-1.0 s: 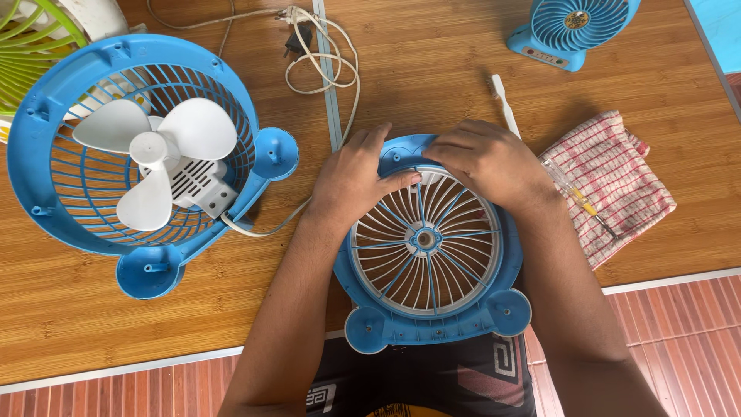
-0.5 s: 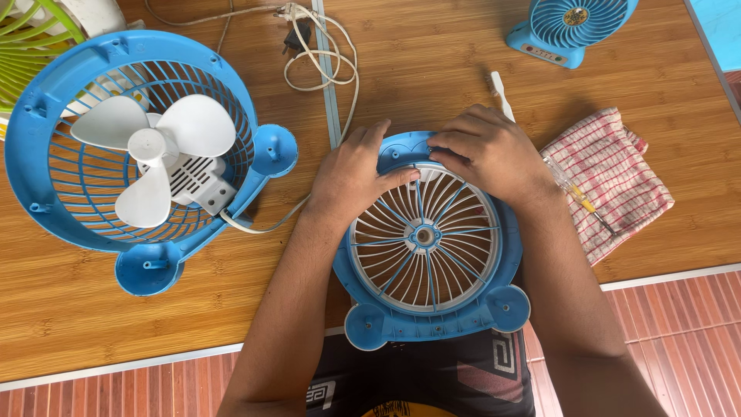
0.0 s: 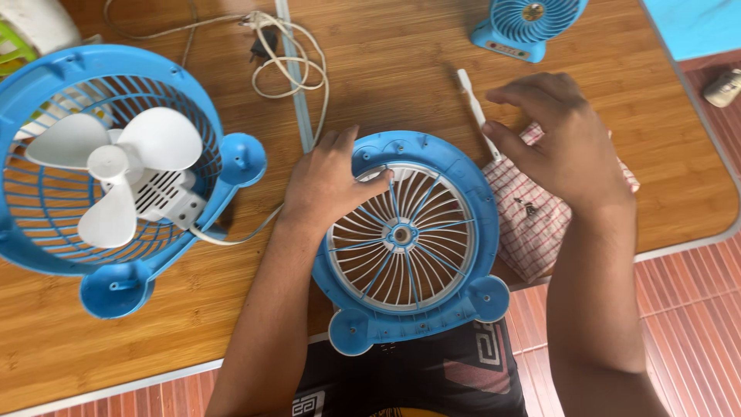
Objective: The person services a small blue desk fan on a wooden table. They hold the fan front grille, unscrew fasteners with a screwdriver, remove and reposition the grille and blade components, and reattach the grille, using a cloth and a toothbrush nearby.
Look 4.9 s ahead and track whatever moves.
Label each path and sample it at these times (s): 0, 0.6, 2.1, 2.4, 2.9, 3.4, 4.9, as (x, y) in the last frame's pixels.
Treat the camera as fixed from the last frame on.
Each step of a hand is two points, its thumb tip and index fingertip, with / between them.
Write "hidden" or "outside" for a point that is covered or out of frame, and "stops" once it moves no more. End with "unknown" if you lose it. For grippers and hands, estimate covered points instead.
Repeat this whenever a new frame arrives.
clear and yellow screwdriver: (548, 172) (552, 161) (441, 116) (437, 117) (427, 118) (409, 124) (404, 124)
left hand: (393, 177)/(350, 125) (403, 184)/(352, 152) (402, 184)/(352, 164) (403, 184)/(352, 164) (403, 185)/(350, 162) (401, 188)/(350, 169) (399, 191)/(348, 170)
right hand: (489, 130)/(497, 102) (560, 172)/(571, 166) (428, 127)/(440, 106) (421, 130)/(442, 102) (434, 128)/(453, 76) (409, 134)/(407, 84) (409, 124)/(403, 80)

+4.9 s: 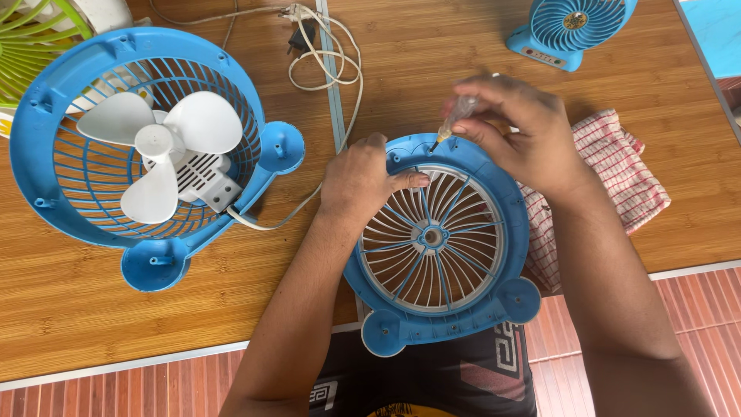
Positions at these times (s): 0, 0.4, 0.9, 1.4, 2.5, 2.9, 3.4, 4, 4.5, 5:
clear and yellow screwdriver: (452, 123) (449, 123) (451, 124) (450, 121) (456, 120) (466, 110) (468, 112) (530, 170) (519, 151) hidden
white toothbrush: (499, 77) (499, 77) (499, 77) (499, 77) (499, 77) (499, 77) (499, 77) (499, 77) (515, 95) (529, 69)
red and white checked cloth: (604, 183) (604, 183) (604, 183) (604, 183) (604, 183) (604, 183) (604, 183) (604, 183) (592, 187) (584, 188)
right hand: (453, 124)/(455, 79) (449, 132)/(451, 93) (449, 136)/(450, 94) (438, 130)/(457, 89) (459, 122)/(459, 74) (448, 106)/(482, 56) (449, 116)/(506, 76) (515, 187)/(512, 145) (502, 157)/(510, 127) (529, 103)/(538, 101)

